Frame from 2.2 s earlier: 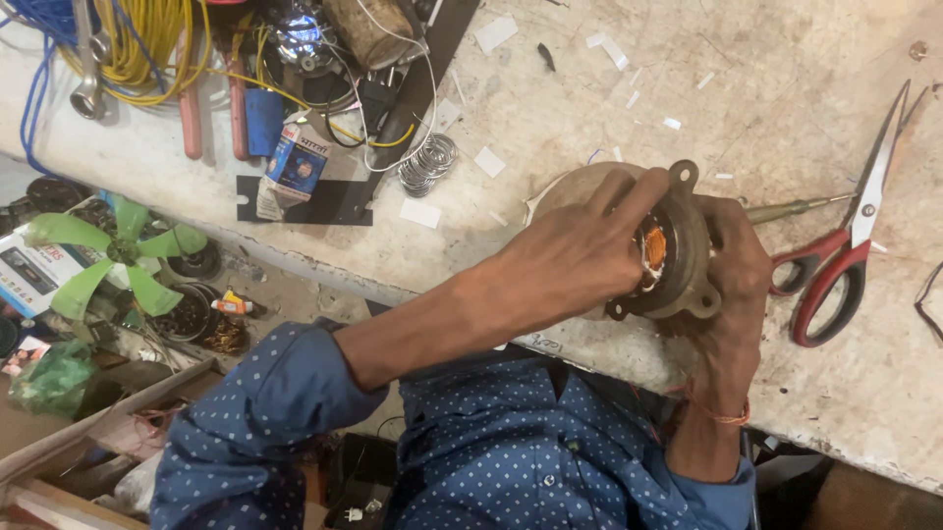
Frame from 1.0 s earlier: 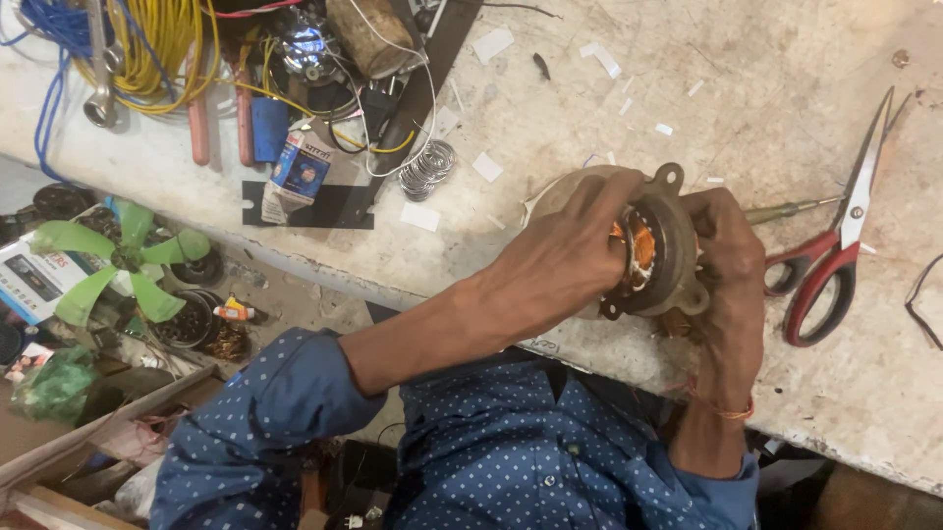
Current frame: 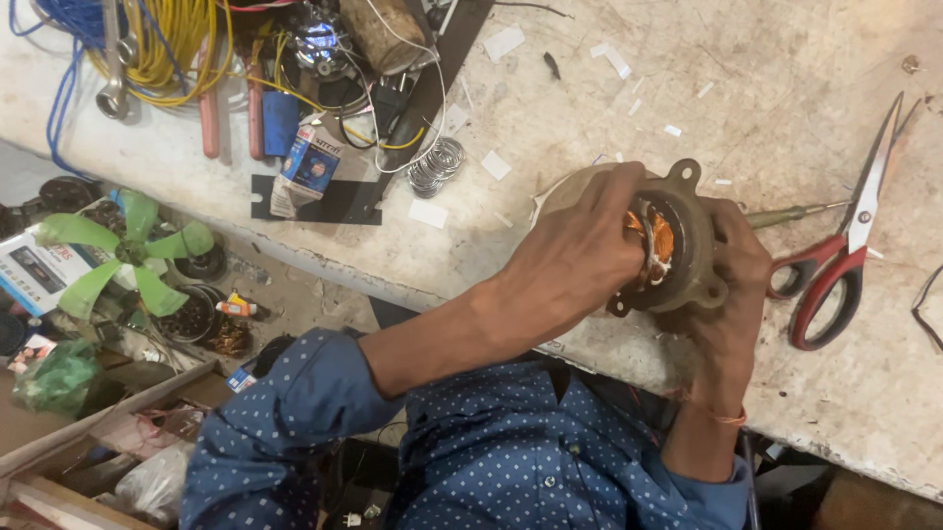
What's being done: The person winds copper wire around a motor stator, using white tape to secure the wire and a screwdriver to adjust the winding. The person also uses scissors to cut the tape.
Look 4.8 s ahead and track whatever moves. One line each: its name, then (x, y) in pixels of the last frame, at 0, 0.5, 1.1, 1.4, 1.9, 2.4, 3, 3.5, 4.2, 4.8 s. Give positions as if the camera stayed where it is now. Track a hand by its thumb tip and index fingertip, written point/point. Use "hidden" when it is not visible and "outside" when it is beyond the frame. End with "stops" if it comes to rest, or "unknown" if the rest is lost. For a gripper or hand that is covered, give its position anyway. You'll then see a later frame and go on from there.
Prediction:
left hand: (617, 265)/(627, 239) (595, 259)/(599, 236) (611, 246)/(595, 203) (605, 242)/(631, 179) (605, 245)/(642, 174) (610, 244)/(643, 175) (606, 248)/(643, 174) (603, 248)/(642, 173) (611, 245)/(644, 174) (613, 245)/(648, 174)
right hand: (647, 265)/(665, 219) (670, 242)/(673, 220) (660, 253)/(673, 216) (664, 238)/(680, 205) (671, 260)/(678, 233) (703, 274)/(708, 254) (711, 277)/(712, 257) (747, 238)/(713, 228) (667, 234)/(695, 207) (674, 229)/(695, 219)

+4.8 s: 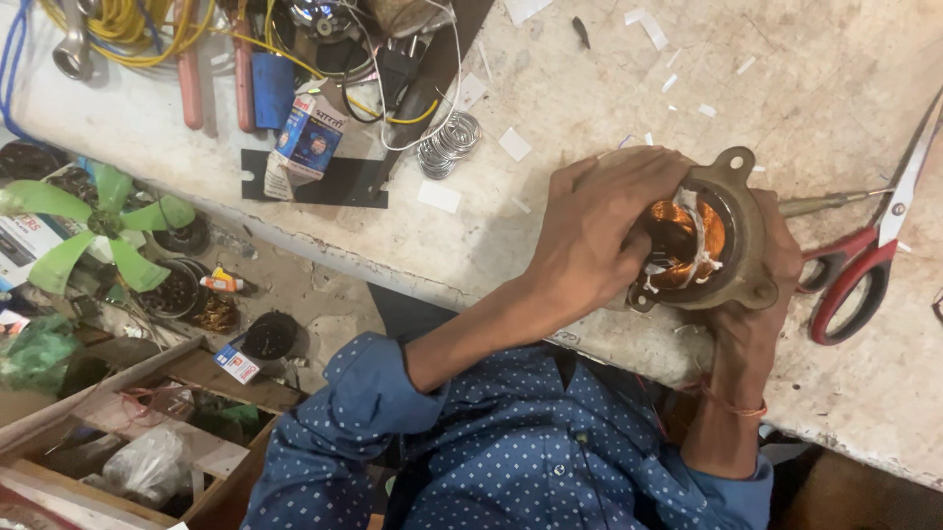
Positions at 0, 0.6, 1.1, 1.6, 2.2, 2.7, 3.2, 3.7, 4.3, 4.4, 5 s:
red-handled scissors: (888, 228) (888, 228) (888, 228) (888, 228) (892, 230) (881, 230) (899, 309) (566, 317) (555, 293) (555, 290) (633, 308)
white insulation tape piece: (439, 196) (439, 196) (439, 196) (439, 196) hidden hidden (565, 190) (535, 186) (535, 187) (533, 185) (535, 176)
left hand: (634, 233)/(679, 159) (634, 223)/(682, 157) (630, 229)/(680, 154) (528, 195)/(523, 149) (455, 207)/(442, 178) (436, 197)/(441, 175) (552, 194)/(559, 164) (535, 191)/(538, 162) (544, 193)/(539, 162) (543, 191)/(537, 161) (526, 188)/(536, 152)
right hand: (697, 217)/(720, 207) (697, 248)/(715, 188) (709, 255)/(716, 220) (749, 270)/(760, 236) (839, 288)/(891, 256) (826, 285)/(887, 259) (914, 333)/(930, 283) (533, 460)/(533, 337) (523, 377)/(549, 340) (526, 373)/(547, 334) (572, 386)/(593, 300)

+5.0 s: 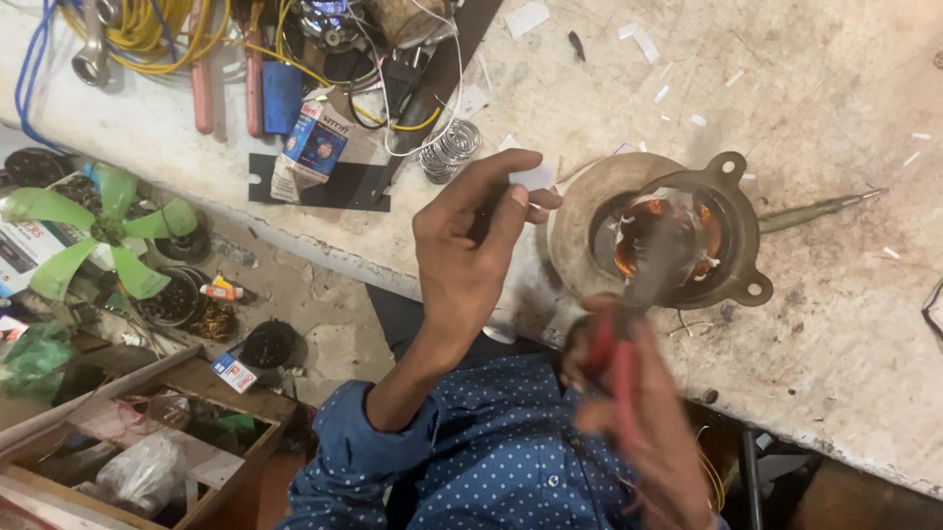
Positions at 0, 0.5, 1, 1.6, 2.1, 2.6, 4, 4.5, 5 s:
red-handled scissors: (628, 309) (922, 243) (865, 222) stops
white insulation tape piece: (532, 178) (575, 209) (642, 261) (663, 294) (680, 254) hidden hidden hidden hidden
left hand: (523, 192)/(534, 158) (567, 217)/(578, 188) (628, 260)/(624, 232) (645, 298)/(667, 267) (652, 258)/(666, 236) (618, 260)/(627, 239) (636, 263)/(633, 252) (617, 262)/(614, 245) (623, 261)/(627, 244)
right hand: (568, 387)/(589, 304) (834, 298)/(916, 269) (772, 332)/(848, 311) (662, 288)/(695, 277) (708, 263)/(774, 230) (694, 239)/(719, 214) (693, 239)/(712, 226) stops

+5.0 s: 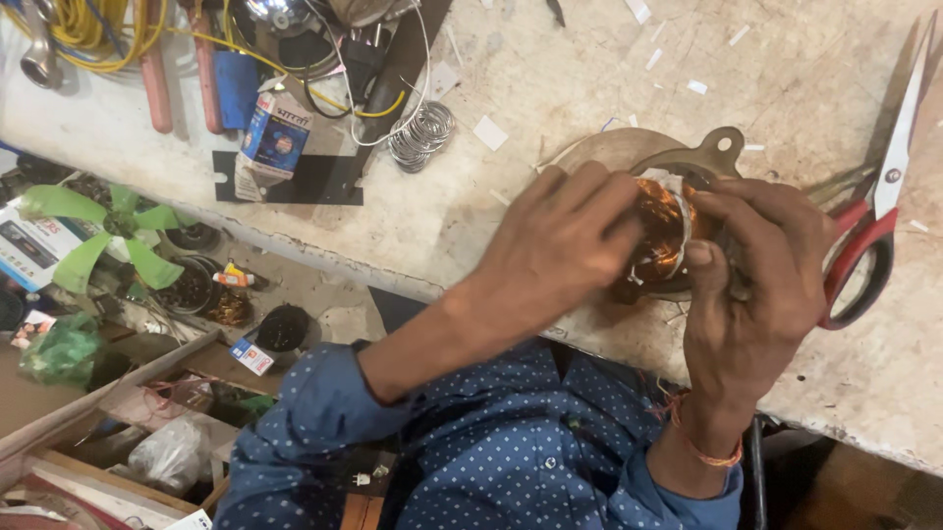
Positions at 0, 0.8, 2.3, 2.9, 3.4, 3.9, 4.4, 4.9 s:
motor stator with copper windings: (673, 224) (675, 224) (665, 226) (665, 226) (665, 224) (664, 223) (669, 226) (705, 236)
left hand: (614, 245)/(617, 227) (612, 240)/(613, 229) (614, 228)/(640, 173) (617, 223)/(632, 161) (614, 220)/(635, 128) (604, 225)/(644, 142) (581, 222)/(607, 170) (638, 297)/(647, 243)
right hand: (683, 222)/(703, 202) (691, 226)/(706, 205) (696, 226)/(718, 203) (689, 223)/(710, 200) (693, 226)/(713, 199) (696, 222)/(712, 197) (726, 264)/(786, 219) (819, 199)/(813, 179)

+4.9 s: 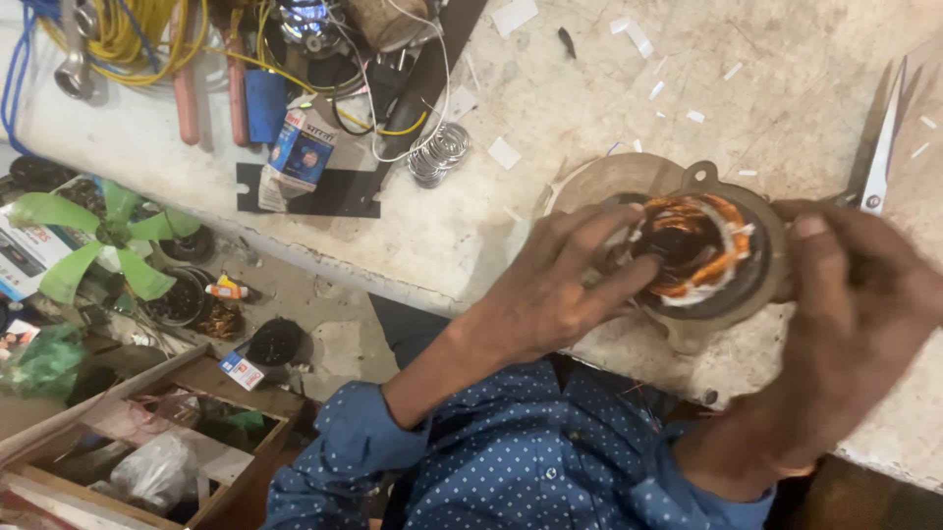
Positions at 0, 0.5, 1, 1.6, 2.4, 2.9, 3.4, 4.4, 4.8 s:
motor stator with copper windings: (704, 255) (700, 250) (690, 249) (691, 246) (694, 249) (697, 248) (693, 246) (685, 246) (651, 239)
left hand: (639, 312)/(650, 261) (662, 334)/(661, 275) (655, 312)/(653, 276) (642, 287)/(653, 241) (627, 255)/(655, 235) (655, 250)/(643, 215) (649, 252)/(649, 214) (628, 247)/(631, 219) (585, 227)/(602, 197)
right hand: (810, 222)/(803, 204) (714, 158)/(701, 171) (765, 270)/(766, 235) (768, 201)/(752, 189) (695, 308)/(763, 245) (695, 306)/(777, 230) (745, 289)/(773, 236) (686, 274)/(702, 237) (675, 285)/(690, 234)

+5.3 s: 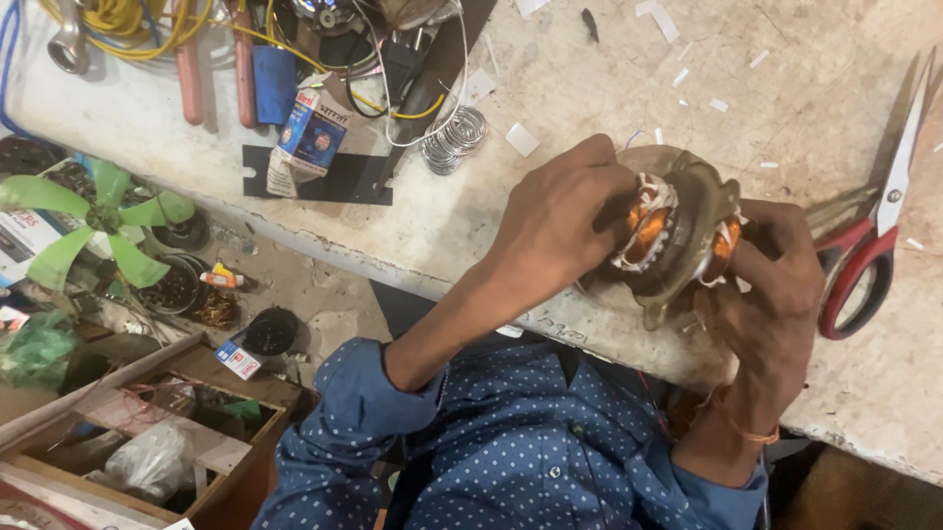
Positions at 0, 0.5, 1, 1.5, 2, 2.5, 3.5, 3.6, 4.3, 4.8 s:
motor stator with copper windings: (678, 234) (704, 240) (683, 239) (680, 240) (707, 247) (720, 246) (722, 250) (719, 249) (706, 247) (691, 246)
left hand: (616, 227)/(624, 192) (637, 230)/(663, 198) (631, 231)/(641, 203) (628, 235)/(641, 225) (651, 241)/(667, 219) (675, 249)/(666, 218) (682, 257)/(684, 237) (674, 259)/(675, 249) (662, 236)/(660, 226) (644, 228)/(656, 225)
right hand: (714, 278)/(712, 237) (732, 243)/(758, 221) (707, 232)/(720, 227) (696, 231)/(710, 233) (719, 235)/(735, 222) (790, 242)/(758, 217) (768, 230)/(762, 225) (759, 229)/(757, 229) (733, 219)/(741, 205) (695, 231)/(714, 239)

